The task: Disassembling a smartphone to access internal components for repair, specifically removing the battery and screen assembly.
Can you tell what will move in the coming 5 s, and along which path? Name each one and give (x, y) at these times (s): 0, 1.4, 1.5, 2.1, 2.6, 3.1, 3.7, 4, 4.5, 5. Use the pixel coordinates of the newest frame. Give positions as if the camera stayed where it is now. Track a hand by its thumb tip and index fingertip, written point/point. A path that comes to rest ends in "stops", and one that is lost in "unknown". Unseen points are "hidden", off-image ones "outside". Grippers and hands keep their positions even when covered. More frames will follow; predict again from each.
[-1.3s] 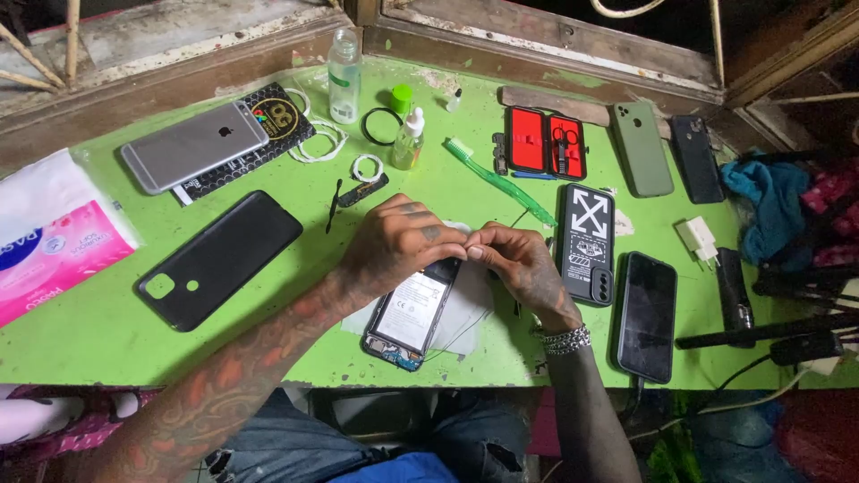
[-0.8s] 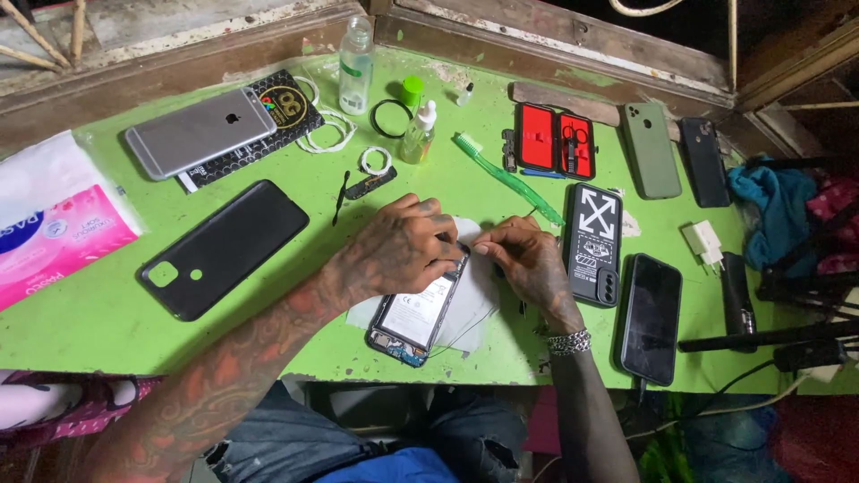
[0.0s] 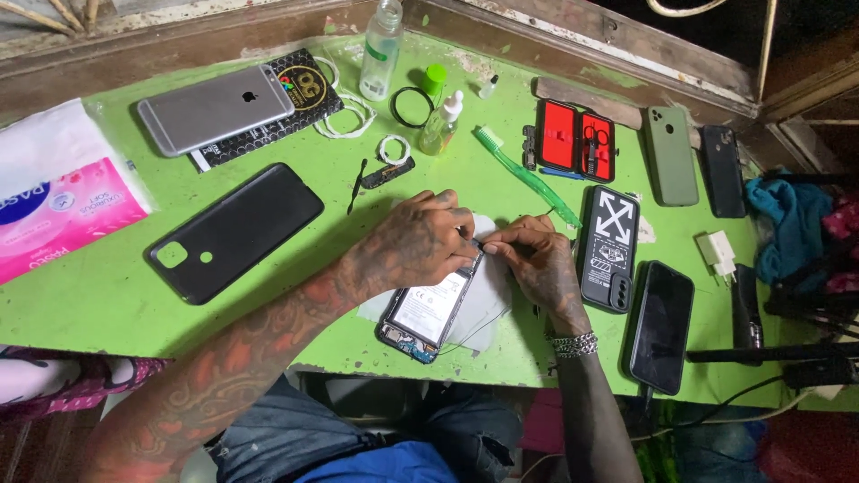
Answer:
right hand: (487, 248)/(490, 242) (487, 257)/(485, 245) (488, 257)/(485, 245) (491, 255)/(485, 243) (489, 253)/(489, 239) (546, 272)/(554, 266) (527, 281)/(529, 259) (521, 278)/(520, 263) (529, 267)/(534, 268) (526, 207)/(529, 196)

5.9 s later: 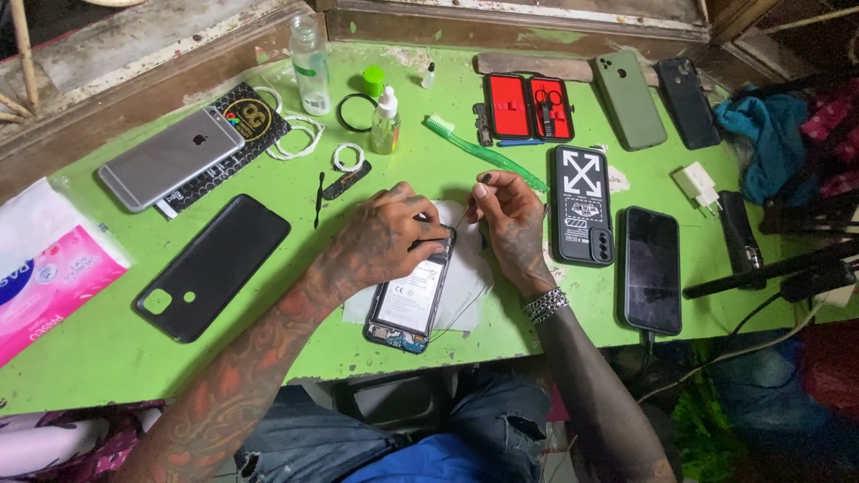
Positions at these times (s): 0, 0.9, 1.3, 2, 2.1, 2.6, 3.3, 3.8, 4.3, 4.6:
small black-handled screwdriver: (472, 204) (467, 210) (465, 211) (464, 216) stops
right hand: (476, 186)/(478, 179) (468, 201)/(473, 185) (462, 206)/(463, 182) (465, 207)/(473, 194) (462, 209)/(475, 196) (468, 200)/(463, 190) (457, 205)/(476, 189) (460, 206)/(468, 195) (461, 205)/(467, 198) (452, 210)/(466, 200)

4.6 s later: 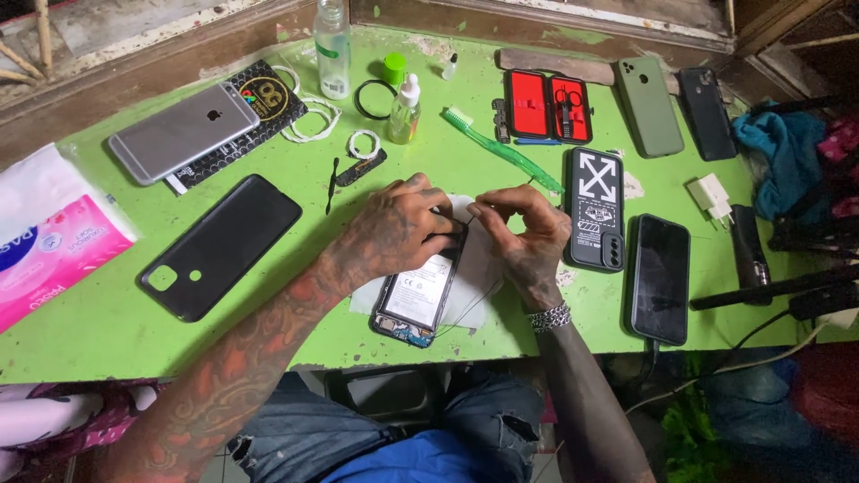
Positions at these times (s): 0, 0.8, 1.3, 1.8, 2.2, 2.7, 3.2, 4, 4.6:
left hand: (444, 240)/(446, 232) (445, 237)/(447, 231) (442, 239)/(441, 235) (444, 240)/(447, 232) (444, 239)/(443, 231) (445, 239)/(446, 231) (447, 242)/(449, 232) (407, 263)/(411, 245) (403, 361)/(394, 310)
right hand: (470, 205)/(484, 196) (471, 207)/(486, 197) (479, 201)/(482, 190) (472, 204)/(494, 194) (472, 203)/(476, 193) (465, 209)/(487, 200) (477, 201)/(505, 191) (494, 213)/(493, 205) (434, 247)/(438, 216)

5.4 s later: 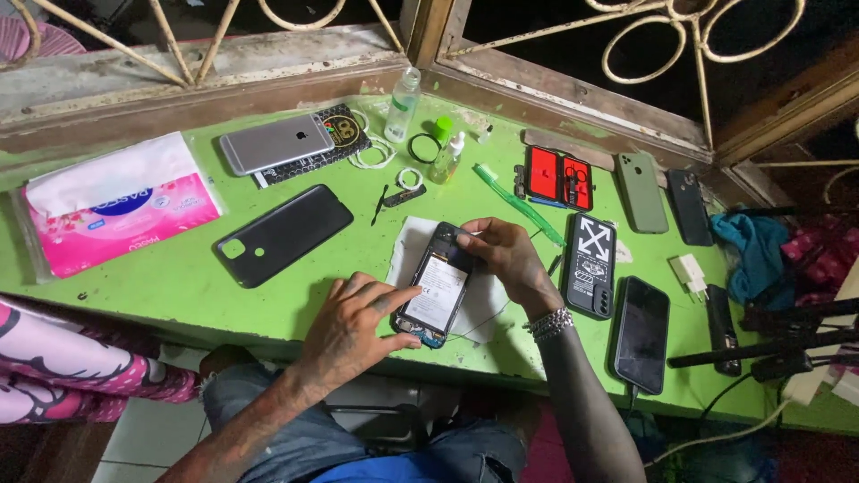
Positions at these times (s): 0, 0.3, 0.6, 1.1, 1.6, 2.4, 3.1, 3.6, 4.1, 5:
opened smartphone with exposed battery: (438, 284) (448, 267) stops
green toothbrush: (519, 205) (519, 205) (519, 205) (519, 205) (519, 205) (531, 192) (516, 222) (509, 236) (504, 256) (502, 286)
clear plastic bottle with green label: (401, 105) (401, 105) (401, 105) (401, 105) (401, 105) (398, 100) (457, 148) (456, 160) (405, 91) (399, 97)
left hand: (415, 342)/(418, 290) (429, 322)/(431, 281) (428, 312)/(434, 274) (424, 316)/(426, 285) (402, 168)/(397, 138) (405, 124)/(394, 86) (428, 155)/(462, 120) (475, 149)/(431, 143) (416, 118)/(401, 89) (403, 127)/(369, 80)
right hand: (450, 237)/(458, 229) (456, 209)/(459, 209) (453, 208)/(459, 205) (435, 237)/(448, 217) (524, 225)/(529, 206) (537, 206)/(541, 201) (526, 246)/(519, 230) (514, 258)/(505, 244) (509, 277)/(500, 266) (511, 313)/(509, 294)

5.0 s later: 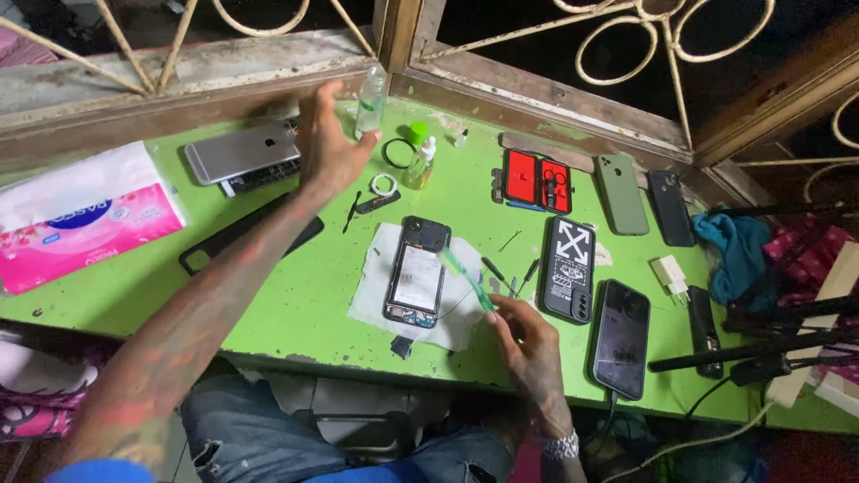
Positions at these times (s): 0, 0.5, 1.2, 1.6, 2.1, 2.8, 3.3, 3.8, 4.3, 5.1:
green toothbrush: (479, 293) (464, 322) (471, 334) (469, 331) (462, 325) (466, 325) (475, 327) (485, 334) (454, 326) (468, 323)
left hand: (377, 132)/(340, 85) (388, 328)/(396, 305) (391, 330)/(389, 302) (368, 262)/(413, 260) (371, 258)/(413, 263) (370, 257)/(412, 260) (367, 255)/(412, 261) (372, 259)/(410, 265) stops
right hand: (488, 320)/(487, 300) (479, 345)/(475, 319) (487, 357)/(483, 330) (482, 352)/(478, 329) (477, 348)/(474, 323) (480, 347)/(477, 322) (490, 347)/(486, 324) (499, 351)/(492, 333) (472, 345)/(462, 329) (487, 338)/(478, 323)

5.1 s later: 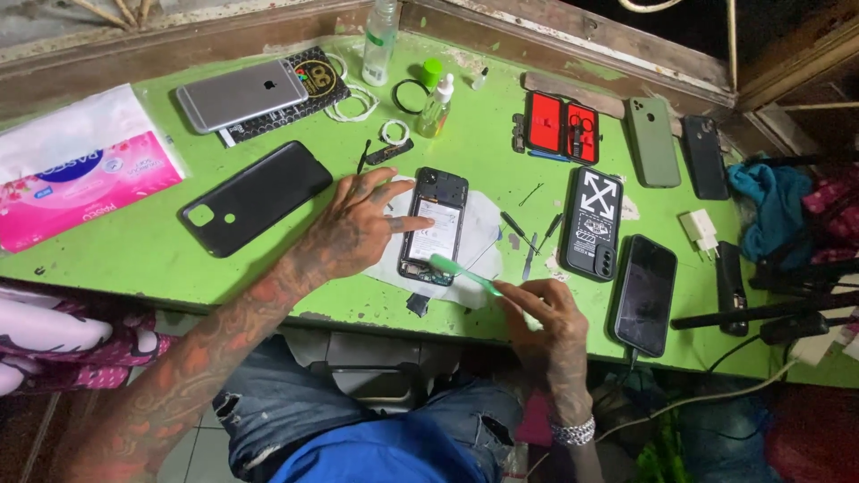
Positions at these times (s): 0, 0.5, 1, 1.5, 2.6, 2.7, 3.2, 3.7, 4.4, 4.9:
green toothbrush: (486, 284) (478, 299) (491, 303) (490, 299) (513, 161) (512, 161) (514, 161) (515, 165) (521, 163) (524, 170)
small flat black phone cover piece: (389, 152) (389, 152) (389, 152) (389, 152) (389, 152) (389, 152) (398, 150) (411, 149) (433, 147) (452, 244)
left hand: (382, 217)/(422, 227) (379, 219)/(424, 221) (379, 219)/(425, 222) (380, 218)/(425, 223) (392, 219)/(430, 226) (389, 220)/(425, 223) (385, 154)/(378, 147) (384, 154)/(378, 151) (415, 148)/(419, 150) (437, 242)/(444, 243)
right hand: (505, 300)/(496, 285) (496, 315)/(491, 298) (506, 320)/(507, 301) (505, 317)/(502, 296) (522, 176)/(518, 168) (519, 176)/(519, 167) (517, 179)/(520, 164) (512, 179)/(519, 166) (504, 174)/(515, 160) (469, 264)/(481, 224)

